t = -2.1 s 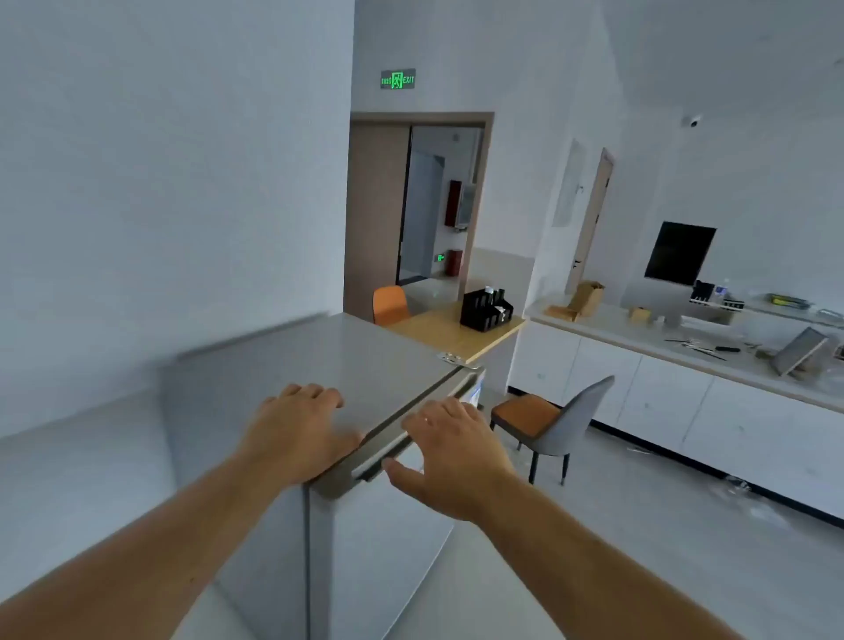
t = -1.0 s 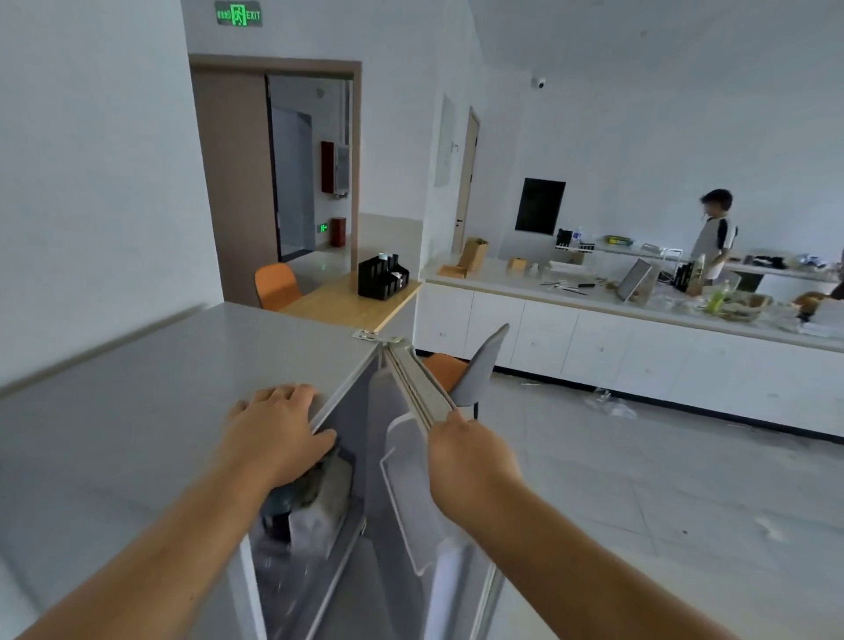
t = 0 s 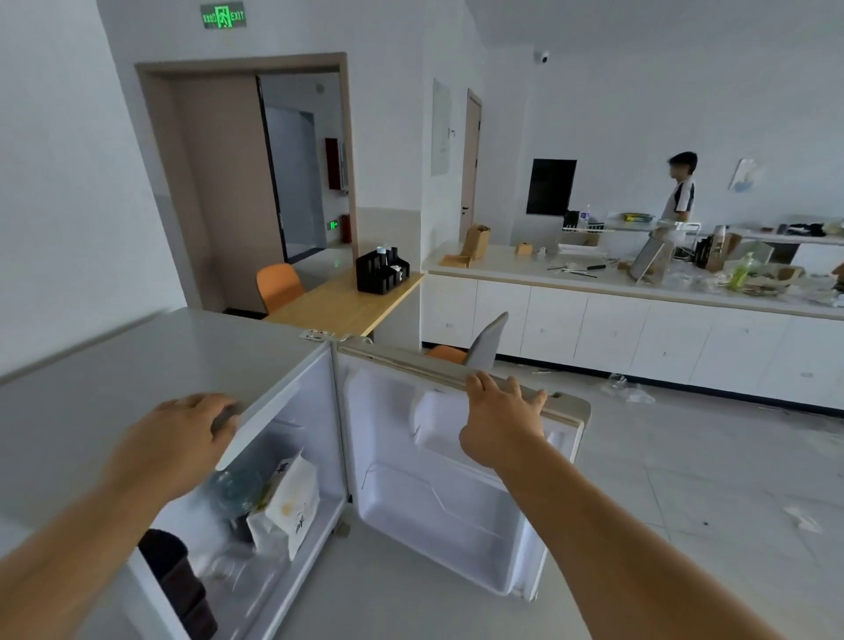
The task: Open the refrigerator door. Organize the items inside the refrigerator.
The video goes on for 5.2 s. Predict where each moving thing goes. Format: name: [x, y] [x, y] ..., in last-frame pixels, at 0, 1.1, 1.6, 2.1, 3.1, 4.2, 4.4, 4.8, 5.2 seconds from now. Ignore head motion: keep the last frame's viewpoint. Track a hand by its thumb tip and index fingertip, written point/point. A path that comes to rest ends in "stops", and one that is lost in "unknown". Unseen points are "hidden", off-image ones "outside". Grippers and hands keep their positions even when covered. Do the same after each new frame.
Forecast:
mini fridge door: [451, 468] [353, 439] stops
white and yellow carton: [285, 507] [276, 501] [291, 481] [282, 466] stops
clear plastic cup: [233, 491] [233, 491] [233, 491] [233, 491] [250, 531] [264, 507] [270, 506] [269, 505] [277, 521]
left hand: [229, 418]/[228, 406] [273, 530]/[260, 529] [314, 497]/[309, 492] [312, 501]/[313, 489] [284, 576]/[277, 555] [257, 518]/[251, 503] [298, 532]/[265, 489] [298, 531]/[258, 495] [300, 557]/[287, 528]
right hand: [478, 429]/[470, 380] [268, 481]/[289, 499] [290, 460]/[290, 458] [290, 457]/[287, 440] [267, 550]/[270, 511] [264, 527]/[260, 515] [273, 533]/[267, 515] [277, 528]/[274, 527] [293, 546]/[289, 549]

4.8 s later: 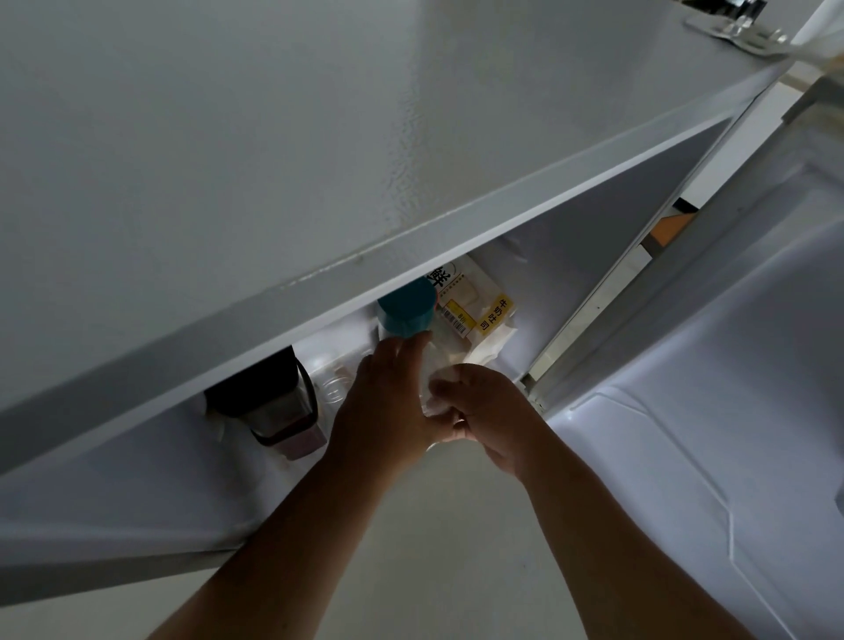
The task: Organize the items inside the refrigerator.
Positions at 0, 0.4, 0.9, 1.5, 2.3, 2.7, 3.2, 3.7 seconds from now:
clear plastic cup: [438, 383] [438, 394] [424, 384] [417, 382] [417, 382] [427, 386] [435, 387] hidden
clear plastic cup: [338, 389] [338, 389] [338, 389] [337, 411] [414, 368] [425, 375] [433, 377] hidden
left hand: [459, 418]/[424, 331] [446, 444]/[443, 390] [439, 446]/[425, 388] [405, 457]/[373, 414] [433, 441]/[401, 384] [428, 435]/[412, 388] [429, 427]/[417, 385] [250, 384]/[325, 396]
right hand: [433, 390]/[428, 386] [441, 409]/[434, 412] [440, 397]/[444, 406] [354, 387]/[375, 385] [396, 389]/[437, 346] [412, 393]/[446, 356] [429, 401]/[461, 363] [276, 328]/[294, 349]

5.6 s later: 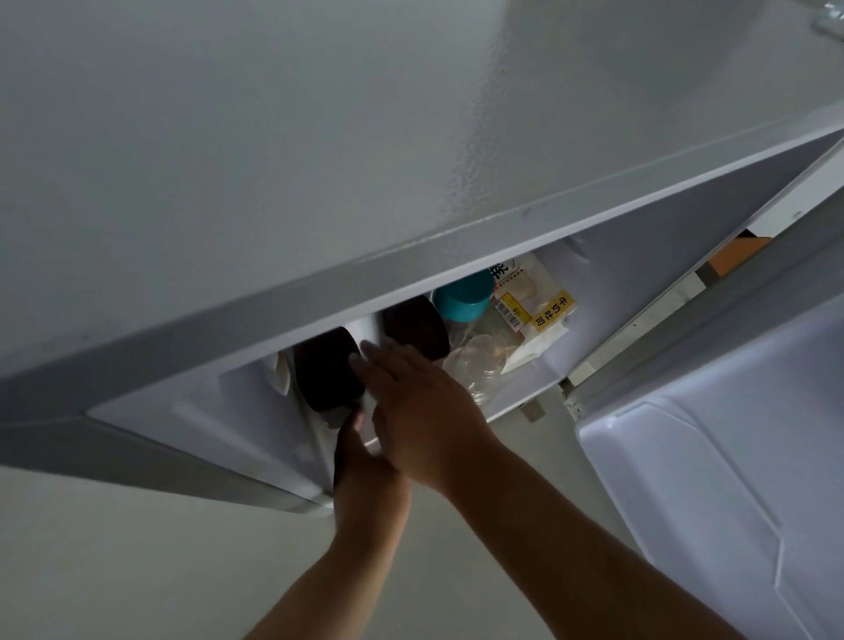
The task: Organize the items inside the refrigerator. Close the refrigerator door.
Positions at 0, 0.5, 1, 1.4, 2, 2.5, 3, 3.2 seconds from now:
clear plastic cup: [475, 369] [475, 369] [475, 369] [485, 374] [496, 421] outside outside hidden
clear plastic cup: [475, 364] [475, 364] [475, 364] [485, 368] [497, 414] outside outside hidden
dark container with black lid: [330, 373] [353, 352] [358, 360] stops
right hand: [383, 412]/[359, 356] [371, 417]/[350, 374] [462, 393]/[448, 367] [502, 340]/[492, 380] [514, 385]/[506, 398] [631, 590]/[603, 561] outside unknown

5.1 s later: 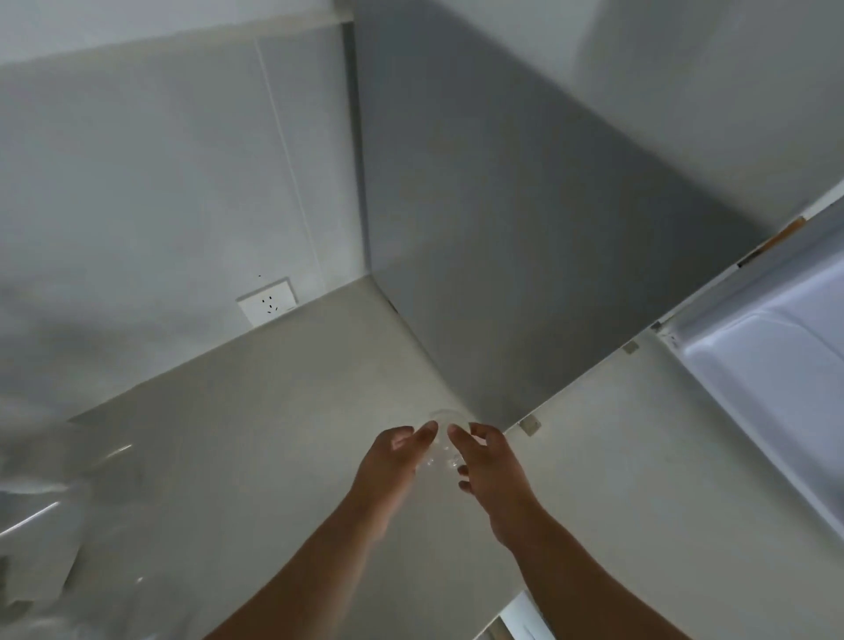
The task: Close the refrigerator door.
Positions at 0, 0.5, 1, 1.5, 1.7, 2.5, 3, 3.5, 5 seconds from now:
mini fridge door: [778, 369] [778, 369] [778, 369] [778, 369] [778, 369] [820, 367] [770, 368] [737, 348] [653, 272]
left hand: [434, 420]/[431, 440] [430, 437]/[411, 435] [765, 450]/[728, 429] outside outside outside outside outside outside
right hand: [452, 426]/[459, 426] [466, 451]/[482, 442] [774, 410]/[755, 395] unknown

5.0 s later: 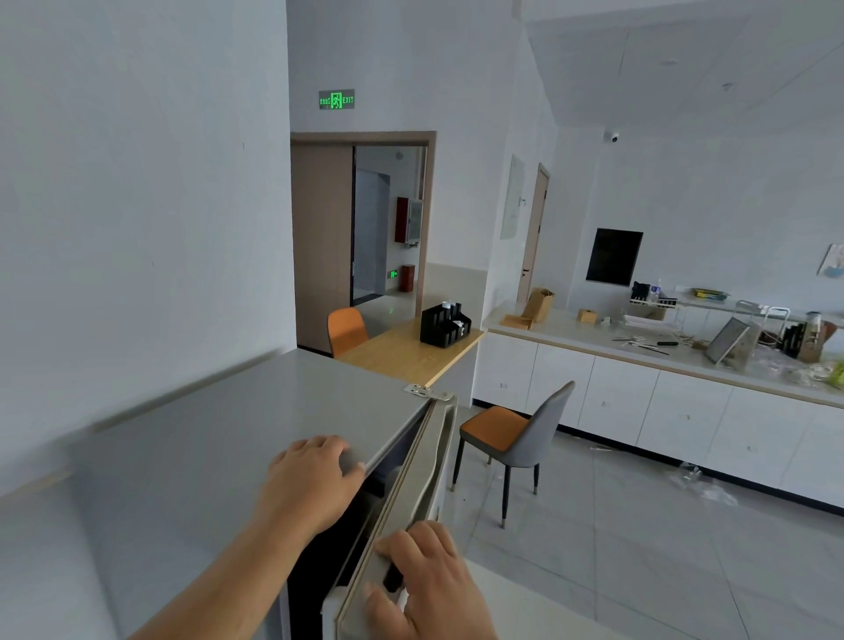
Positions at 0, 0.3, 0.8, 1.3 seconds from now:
mini fridge door: [402, 521] [403, 507] [415, 509] [415, 487]
right hand: [358, 587]/[370, 556] [334, 580]/[348, 542] [300, 557]/[330, 538] [333, 540]/[339, 528]

